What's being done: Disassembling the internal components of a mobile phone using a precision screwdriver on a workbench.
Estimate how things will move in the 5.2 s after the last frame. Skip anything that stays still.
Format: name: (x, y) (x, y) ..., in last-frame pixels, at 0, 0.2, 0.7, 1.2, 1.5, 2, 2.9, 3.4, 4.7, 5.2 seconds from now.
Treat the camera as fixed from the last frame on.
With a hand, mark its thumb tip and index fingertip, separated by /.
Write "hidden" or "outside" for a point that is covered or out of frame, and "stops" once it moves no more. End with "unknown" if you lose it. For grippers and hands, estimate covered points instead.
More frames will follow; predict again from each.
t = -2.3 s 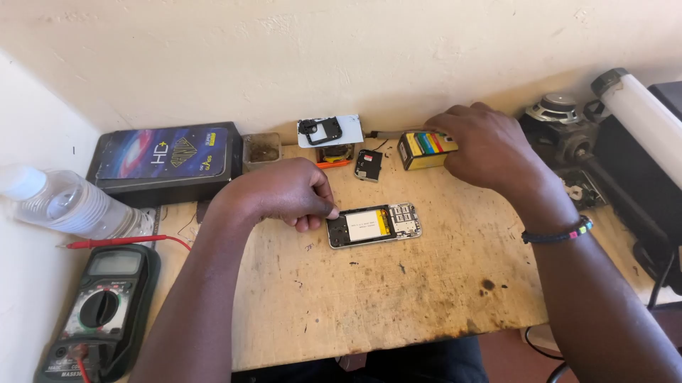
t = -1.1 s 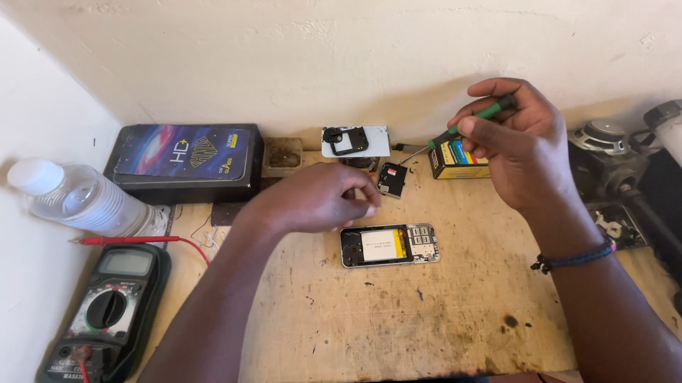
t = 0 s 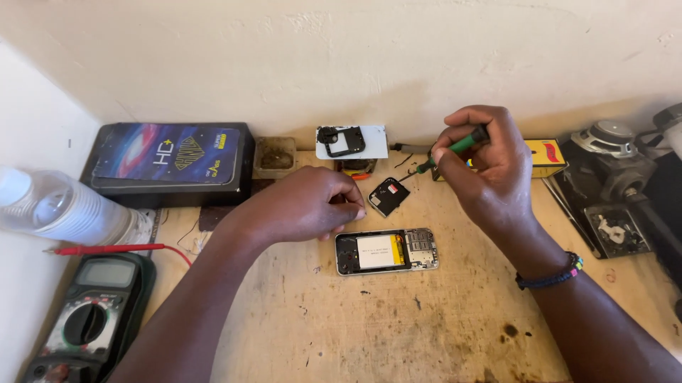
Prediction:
green precision screwdriver: (448, 153) (446, 154) (445, 156) (451, 158) (443, 173) (437, 165) (425, 164) (383, 212) (378, 212) (380, 208)
left hand: (356, 211)/(362, 215) (346, 213)/(356, 217) (342, 227)/(352, 228) (349, 243)/(356, 234) (356, 236)/(357, 239) (369, 231)/(379, 212) (347, 221)/(362, 217) (320, 246)/(329, 240) (320, 249)/(324, 245) (323, 248)/(329, 241)
right hand: (440, 153)/(450, 121) (438, 153)/(449, 122) (439, 155)/(447, 127) (447, 153)/(461, 117) (432, 163)/(441, 136) (433, 158)/(442, 127) (421, 158)/(432, 130) (376, 213)/(377, 177) (375, 212)/(373, 179) (377, 206)/(382, 170)

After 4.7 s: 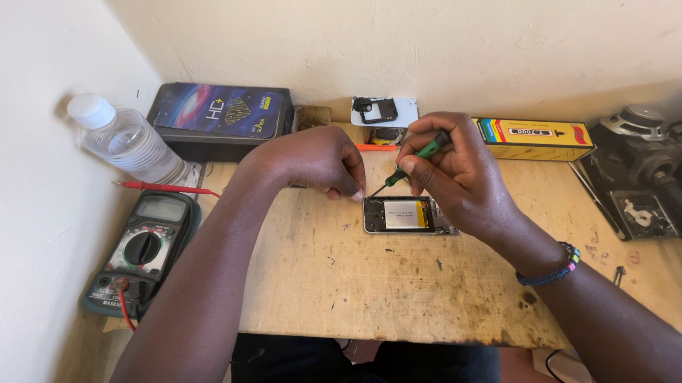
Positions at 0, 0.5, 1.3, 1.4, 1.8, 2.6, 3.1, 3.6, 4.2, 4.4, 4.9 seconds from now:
green precision screwdriver: (415, 161) (416, 157) (416, 153) (416, 153) (415, 154) (388, 160) (380, 166) (377, 173) (375, 174) (379, 169) (378, 166)
left hand: (354, 200)/(358, 198) (357, 199)/(363, 195) (357, 198)/(363, 193) (356, 197)/(363, 194) (356, 198)/(364, 192) (355, 198)/(365, 197) (357, 195)/(356, 199) (359, 191)/(340, 194) (351, 190)/(349, 198) (347, 181)/(339, 194) (353, 188)/(343, 195)
right hand: (411, 161)/(413, 129) (415, 154)/(422, 121) (413, 144)/(420, 120) (411, 143)/(420, 120) (411, 145)/(420, 121) (376, 165)/(375, 125) (361, 177)/(365, 165) (362, 161)/(381, 165) (359, 191)/(349, 134) (353, 182)/(372, 149) (362, 175)/(364, 153)

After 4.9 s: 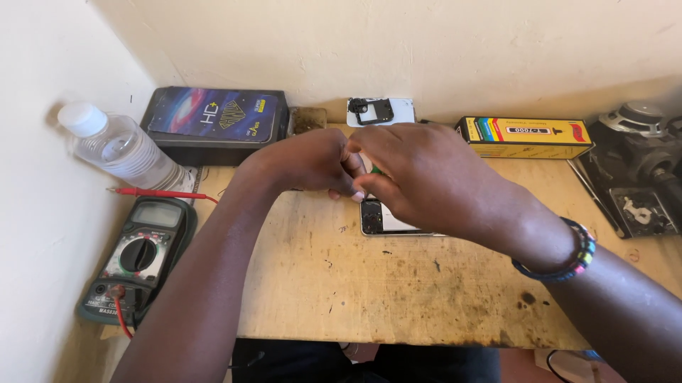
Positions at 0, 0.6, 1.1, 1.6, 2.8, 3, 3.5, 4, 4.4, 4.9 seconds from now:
green precision screwdriver: (375, 171) (408, 153) (417, 160) (432, 150) (451, 143) (450, 143) (448, 144) hidden hidden hidden
left hand: (351, 193)/(340, 200) (353, 193)/(364, 202) (359, 197)/(364, 199) (366, 180)/(369, 183) (379, 162)/(381, 171) (379, 163)/(380, 171) (379, 161)/(379, 170) (383, 146)/(385, 160) (405, 142)/(403, 154) (408, 142)/(408, 148)
right hand: (359, 180)/(361, 158) (385, 168)/(383, 128) (402, 164)/(407, 138) (415, 150)/(424, 124) (434, 136)/(449, 125) (432, 135)/(449, 125) (432, 136)/(449, 125) (439, 135)/(423, 137) (419, 147)/(415, 149) (425, 141)/(423, 150)

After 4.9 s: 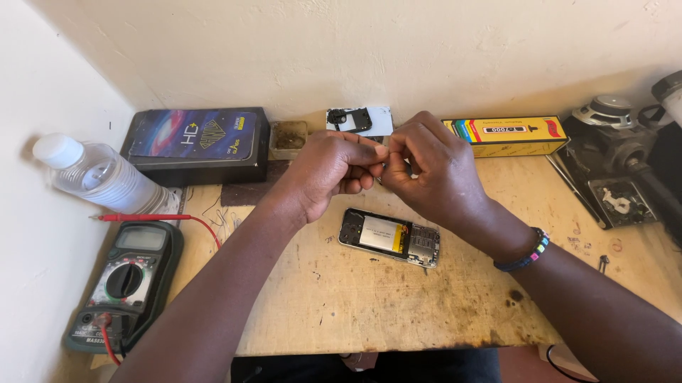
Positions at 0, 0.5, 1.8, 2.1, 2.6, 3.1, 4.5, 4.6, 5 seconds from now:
left hand: (384, 148)/(385, 154) (386, 150)/(389, 152) (365, 139)/(372, 143) (367, 138)/(372, 143) (366, 137)/(371, 142) (365, 136)/(369, 138) (375, 135)/(386, 139) (375, 138)/(384, 140) (375, 141)/(383, 140)
right hand: (400, 146)/(397, 155) (398, 145)/(399, 153) (482, 78)/(484, 77) (465, 89)/(471, 88) (467, 87)/(474, 88) (452, 99)/(465, 90) (448, 103)/(469, 86) stops

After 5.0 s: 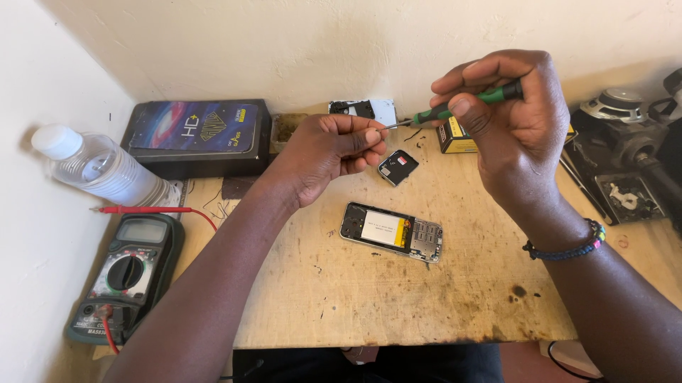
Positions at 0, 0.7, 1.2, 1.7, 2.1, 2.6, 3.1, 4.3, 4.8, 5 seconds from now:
green precision screwdriver: (453, 107) (454, 112) (453, 113) (455, 115) (455, 114) (455, 115) (457, 133) (426, 145) stops
opened phone with exposed battery: (391, 232) (391, 232) (391, 232) (391, 232) (391, 232) (391, 232) (391, 232) (373, 211) stops
left hand: (379, 134)/(387, 133) (379, 139)/(387, 137) (384, 143)/(389, 142) (382, 140)/(389, 142) (384, 142)/(391, 142) (383, 142)/(390, 144) (389, 197)/(394, 194) (366, 195)/(371, 196) stops
right hand: (454, 96)/(477, 78) (455, 99)/(473, 83) (452, 102)/(467, 84) (455, 104)/(470, 87) (454, 102)/(470, 85) (453, 103)/(467, 88) (449, 115)/(454, 105) (413, 136)/(413, 134) (414, 137)/(413, 137) (413, 139)/(411, 140)

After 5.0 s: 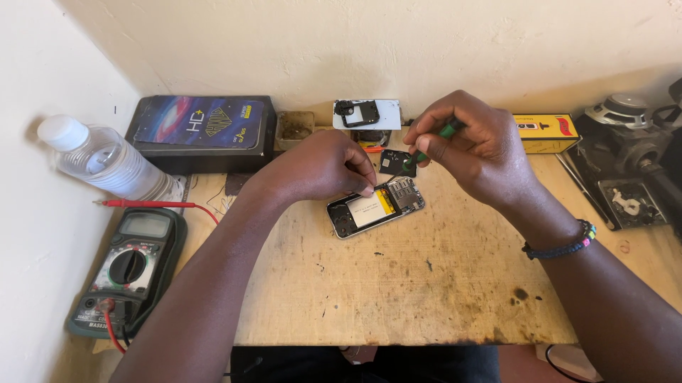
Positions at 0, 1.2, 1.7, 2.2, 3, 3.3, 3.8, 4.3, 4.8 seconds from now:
green precision screwdriver: (429, 146) (422, 151) (417, 155) (411, 147) (402, 140) (398, 148) (400, 148) stops
right hand: (419, 136)/(416, 138) (415, 142)/(410, 143) (409, 146)/(404, 148) (396, 141)/(395, 144) (399, 137)/(382, 135) (401, 150)/(385, 139) (382, 159)/(386, 130) (376, 148)/(390, 121) (382, 145)/(404, 145)

